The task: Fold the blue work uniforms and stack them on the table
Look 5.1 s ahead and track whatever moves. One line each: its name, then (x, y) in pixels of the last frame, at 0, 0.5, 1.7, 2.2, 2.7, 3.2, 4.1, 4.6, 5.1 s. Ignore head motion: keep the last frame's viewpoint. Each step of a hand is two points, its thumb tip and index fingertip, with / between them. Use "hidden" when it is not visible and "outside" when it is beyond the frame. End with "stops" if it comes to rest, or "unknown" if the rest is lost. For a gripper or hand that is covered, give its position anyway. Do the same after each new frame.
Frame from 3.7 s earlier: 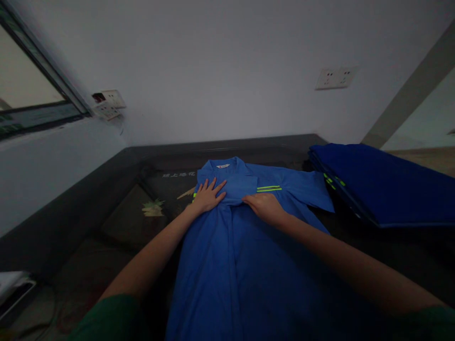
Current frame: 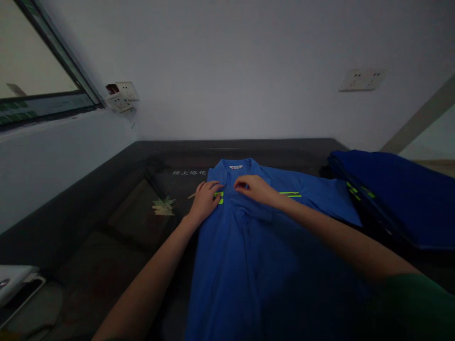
left hand: (221, 194)/(225, 187) (232, 202)/(240, 194) (239, 207)/(238, 207) (232, 200)/(236, 194) (228, 188)/(222, 178) (221, 174)/(215, 169) (233, 181)/(230, 173) (236, 182)/(228, 172) (228, 172)/(217, 167)
right hand: (237, 189)/(233, 187) (247, 213)/(240, 208) (247, 214)/(247, 217) (242, 210)/(239, 203) (245, 207)/(244, 202) (238, 230)/(233, 212) (242, 232)/(237, 212) (248, 248)/(243, 224) (247, 248)/(242, 224)

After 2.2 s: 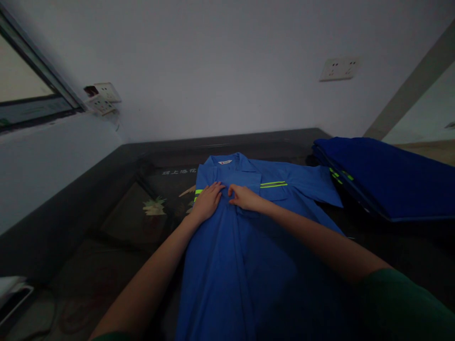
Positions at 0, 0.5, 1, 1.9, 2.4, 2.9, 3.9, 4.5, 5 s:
blue work shirt with reflective stripes: (249, 239) (249, 238) (248, 233) (252, 238) (249, 239) (248, 237) (265, 247) (277, 278) (245, 264)
left hand: (221, 194)/(225, 189) (217, 184)/(211, 174) (210, 171)/(204, 166) (221, 176)/(219, 168) (225, 177)/(218, 168) (217, 168)/(206, 165) (336, 198)/(348, 193) (263, 158)/(264, 156) (215, 190)/(209, 179)
right hand: (231, 203)/(228, 197) (234, 200)/(232, 195) (227, 222)/(222, 206) (230, 224)/(225, 205) (237, 238)/(231, 216) (236, 238)/(231, 216) outside/(395, 327) outside outside

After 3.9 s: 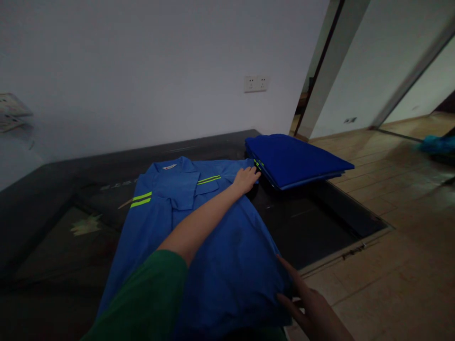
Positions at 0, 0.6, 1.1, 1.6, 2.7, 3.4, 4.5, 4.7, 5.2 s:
blue work shirt with reflective stripes: (196, 232) (188, 249) (169, 249) (165, 247) (176, 223) (169, 223) stops
left hand: (252, 181)/(260, 176) (190, 158)/(191, 156) (151, 193)/(145, 184) (140, 202)/(144, 183) (146, 193)/(155, 185) (162, 206)/(168, 195) (164, 208)/(164, 208) (164, 206)/(164, 208) (161, 205)/(164, 204)
right hand: (281, 293)/(279, 260) (260, 335)/(250, 290) outside outside (182, 169)/(180, 166) (170, 200)/(165, 196) (168, 202)/(164, 202) (171, 202)/(163, 204) (169, 196)/(167, 200)

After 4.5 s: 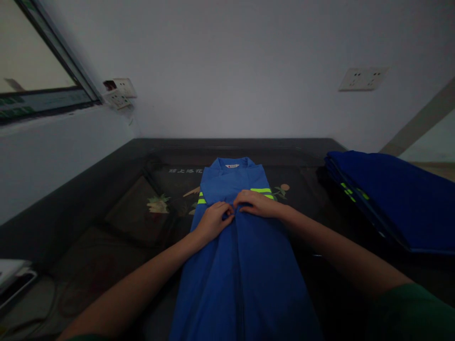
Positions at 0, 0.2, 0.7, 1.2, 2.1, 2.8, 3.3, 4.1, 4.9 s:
left hand: (232, 216)/(232, 216) (232, 214)/(232, 215) (230, 211)/(232, 211) (229, 217)/(233, 217) (234, 222)/(234, 222) (250, 248)/(251, 218) (245, 233)/(245, 208) (245, 233)/(244, 209) (235, 230)/(235, 206)
right hand: (239, 211)/(234, 210) (242, 213)/(234, 213) (242, 205)/(238, 209) (240, 209)/(233, 207) (234, 208)/(233, 208) (244, 198)/(246, 187) (247, 175)/(255, 168) (245, 177)/(251, 170) (238, 213)/(234, 199)

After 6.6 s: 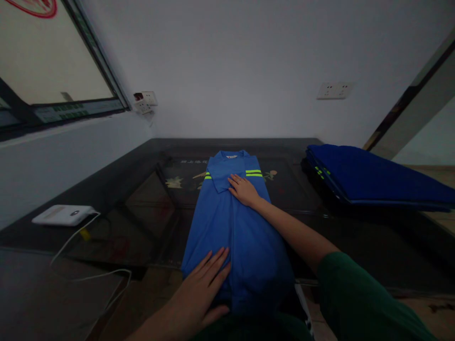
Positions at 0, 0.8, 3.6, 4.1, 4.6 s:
blue work shirt with reflective stripes: (233, 213) (235, 215) (238, 206) stops
left hand: (223, 305)/(235, 264) (186, 269)/(203, 261) (215, 171)/(215, 171) (210, 173)/(207, 173) (210, 174)/(209, 169)
right hand: (230, 189)/(228, 179) (285, 318)/(279, 314) unknown

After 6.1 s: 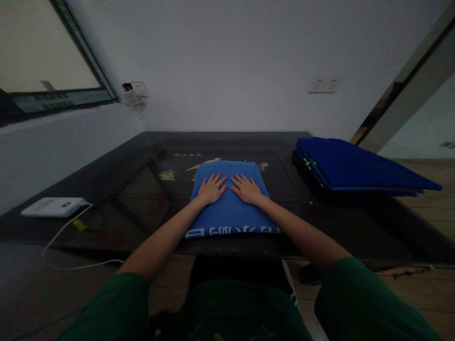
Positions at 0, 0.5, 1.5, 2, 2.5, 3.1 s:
left hand: (226, 185)/(226, 177) (225, 191)/(225, 181) (221, 216)/(222, 202) (200, 229)/(202, 211) (184, 235)/(185, 230) (188, 226)/(183, 220)
right hand: (231, 187)/(231, 178) (247, 185)/(245, 176) (250, 216)/(243, 202) (259, 230)/(253, 213) (280, 232)/(278, 228) (275, 225)/(280, 220)

